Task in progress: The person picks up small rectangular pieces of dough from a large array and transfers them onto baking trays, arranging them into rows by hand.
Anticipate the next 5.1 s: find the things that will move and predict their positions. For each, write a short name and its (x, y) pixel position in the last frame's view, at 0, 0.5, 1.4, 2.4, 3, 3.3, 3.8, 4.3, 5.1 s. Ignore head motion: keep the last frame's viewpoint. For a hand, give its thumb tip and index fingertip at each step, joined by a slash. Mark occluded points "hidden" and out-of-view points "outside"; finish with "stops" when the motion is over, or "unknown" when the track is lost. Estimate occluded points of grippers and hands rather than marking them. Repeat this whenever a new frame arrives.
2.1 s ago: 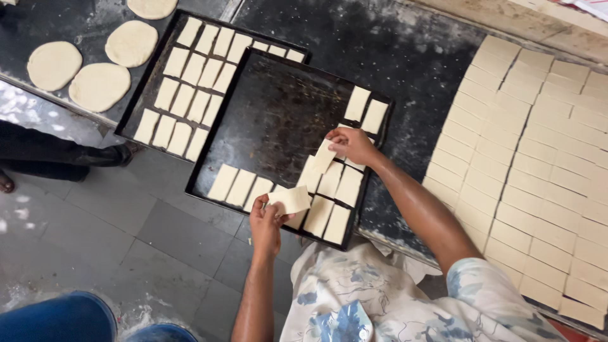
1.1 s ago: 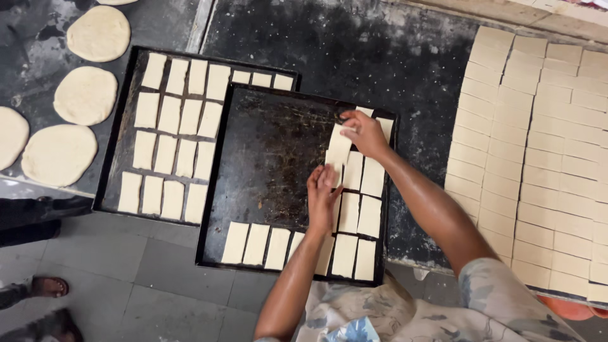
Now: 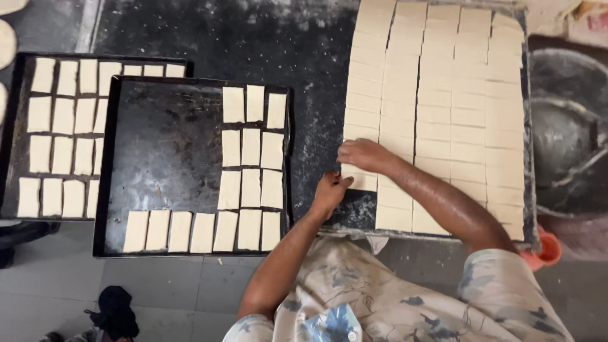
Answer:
rectangular dough piece: (361, 169) (374, 167) (401, 177) (207, 187) (197, 195) stops
rectangular dough piece: (362, 182) (373, 180) (363, 192) (189, 237) (185, 188) (187, 186) (177, 196) stops
rectangular dough piece: hidden hidden hidden hidden hidden hidden hidden (363, 148) (204, 170)
rectangular dough piece: hidden hidden hidden hidden hidden hidden hidden (363, 162) (176, 219)
left hand: (351, 179)/(339, 173) (356, 173)/(348, 164) (362, 185)/(357, 179) (183, 241)/(177, 232) (181, 223)/(177, 216) (178, 236)/(175, 230) (302, 179)/(305, 171) (354, 157)/(347, 153) (192, 223)/(192, 213)
right hand: (343, 162)/(346, 162) (366, 164)/(360, 160) (413, 172)/(417, 163) (218, 167)/(219, 161) (196, 173)/(193, 158) (194, 171)/(189, 158) (321, 124)/(319, 117) (348, 139)/(346, 138) (229, 158)/(227, 147)

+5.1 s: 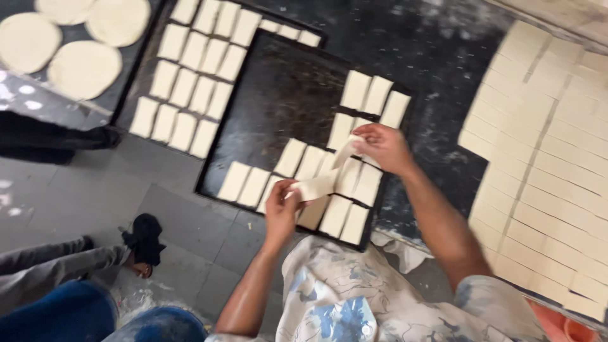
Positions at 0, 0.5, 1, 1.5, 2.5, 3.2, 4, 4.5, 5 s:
rectangular dough piece: (347, 150) (275, 153) (280, 151) (285, 149) stops
rectangular dough piece: (313, 187) (223, 203) (263, 157) (262, 141) (268, 139) stops
rectangular dough piece: hidden hidden hidden hidden (488, 148) (537, 124) (338, 129) stops
rectangular dough piece: hidden hidden hidden hidden (477, 162) (482, 169) (317, 196) (348, 102) (349, 78)
left hand: (296, 192)/(296, 182) (217, 207)/(213, 200) (260, 164)/(259, 156) (272, 195)/(270, 185) (455, 152)/(447, 154) (468, 170)/(459, 161) (308, 198)/(304, 192) (333, 135)/(327, 128) (348, 155)/(346, 149)
right hand: (355, 144)/(355, 133) (290, 141)/(290, 131) (278, 140)/(279, 127) (271, 129)/(270, 110) (467, 140)/(464, 138) (527, 125)/(532, 112) (341, 117)/(339, 107) (352, 102)/(357, 87) (351, 75)/(348, 60)

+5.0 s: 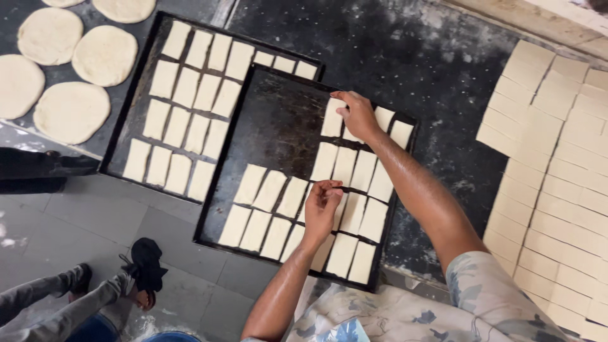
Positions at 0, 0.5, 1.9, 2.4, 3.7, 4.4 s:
rectangular dough piece: hidden hidden (463, 181) (314, 168) (303, 157) (303, 157)
rectangular dough piece: hidden (479, 142) (400, 241) (315, 243) (299, 146) (280, 148)
left hand: (338, 192)/(336, 185) (434, 163)/(430, 156) (388, 234)/(390, 224) (310, 247)/(302, 238) (284, 231)/(282, 222) (445, 158)/(442, 155)
right hand: (337, 108)/(333, 93) (464, 116)/(461, 112) (466, 178)/(472, 163) (317, 162)/(315, 141) (303, 139)/(300, 122) (503, 102)/(506, 94)

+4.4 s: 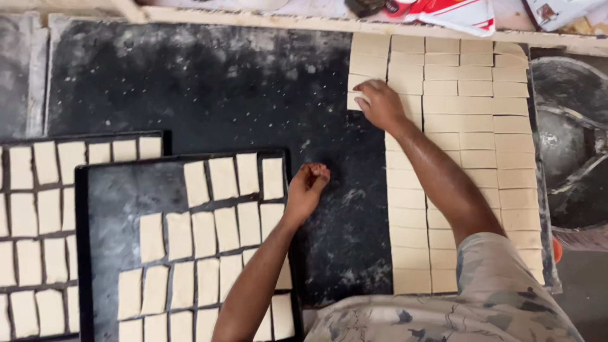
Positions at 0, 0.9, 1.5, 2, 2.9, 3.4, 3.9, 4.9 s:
wide rectangular dough piece: hidden hidden (356, 164) (239, 211) (131, 248) (119, 239) stops
rectangular dough piece: (359, 102) (364, 108) (321, 199) (210, 301) (150, 305) (174, 207) (171, 185) (171, 185)
left hand: (325, 175)/(322, 172) (350, 110)/(343, 105) (324, 208)/(322, 201) (217, 300)/(207, 297) (150, 302)/(155, 289) (182, 249)/(181, 233) (221, 253)/(216, 242) (340, 128)/(335, 122)
right hand: (358, 99)/(357, 91) (368, 39)/(371, 30) (363, 159)/(365, 149) (246, 200)/(245, 186) (141, 225)/(140, 213) (178, 192)/(174, 175) (188, 181)/(184, 169) (360, 79)/(368, 70)

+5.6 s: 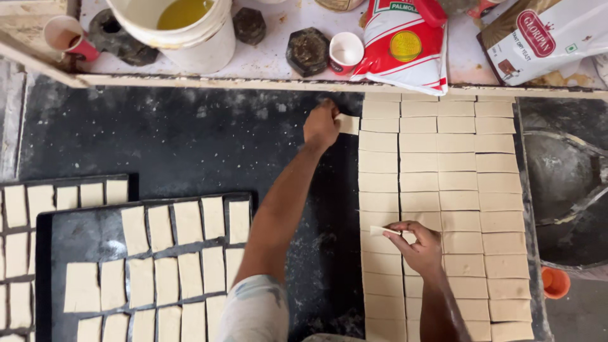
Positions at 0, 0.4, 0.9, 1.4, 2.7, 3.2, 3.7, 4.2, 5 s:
black baking tray: (147, 280) (147, 280) (147, 280) (147, 280) outside outside outside outside outside
wide rectangular dough piece: (389, 233) (347, 230) (137, 253) (123, 238) (106, 261) (106, 261) (106, 261) (106, 261) hidden
rectangular dough piece: (348, 124) (271, 251) outside outside (66, 275) (66, 275) (66, 275) (66, 275) hidden
left hand: (335, 120)/(335, 113) (271, 250)/(271, 240) outside outside outside outside outside outside outside
right hand: (389, 232)/(396, 227) (352, 222)/(358, 215) (159, 236)/(154, 218) (131, 211)/(130, 201) (270, 287)/(278, 280) (296, 305)/(311, 305) (200, 317)/(215, 318) outside outside

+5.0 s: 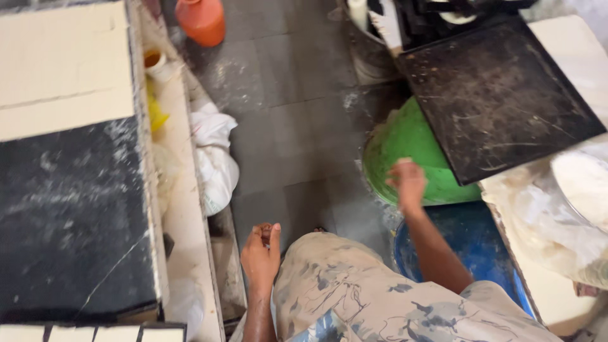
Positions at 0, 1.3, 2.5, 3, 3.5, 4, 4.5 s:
scratched black baking tray: (501, 97) (337, 107) (141, 241) (130, 232) stops
rectangular dough piece: hidden hidden (173, 120) (173, 120) (173, 120) (167, 98) (145, 71)
rectangular dough piece: hidden hidden (194, 121) (194, 121) (194, 121) (186, 103) (193, 104)
left hand: (277, 226)/(270, 229) (253, 189)/(244, 187) (209, 332)/(231, 314) (231, 191)/(227, 191) (199, 117)/(180, 133) (188, 124)/(180, 132) (182, 126)/(178, 129)
right hand: (403, 162)/(399, 164) (405, 189)/(403, 187) (216, 166)/(226, 170) (217, 153)/(215, 147) (172, 131)/(166, 139) (173, 118)/(166, 122) (144, 70)/(136, 68)

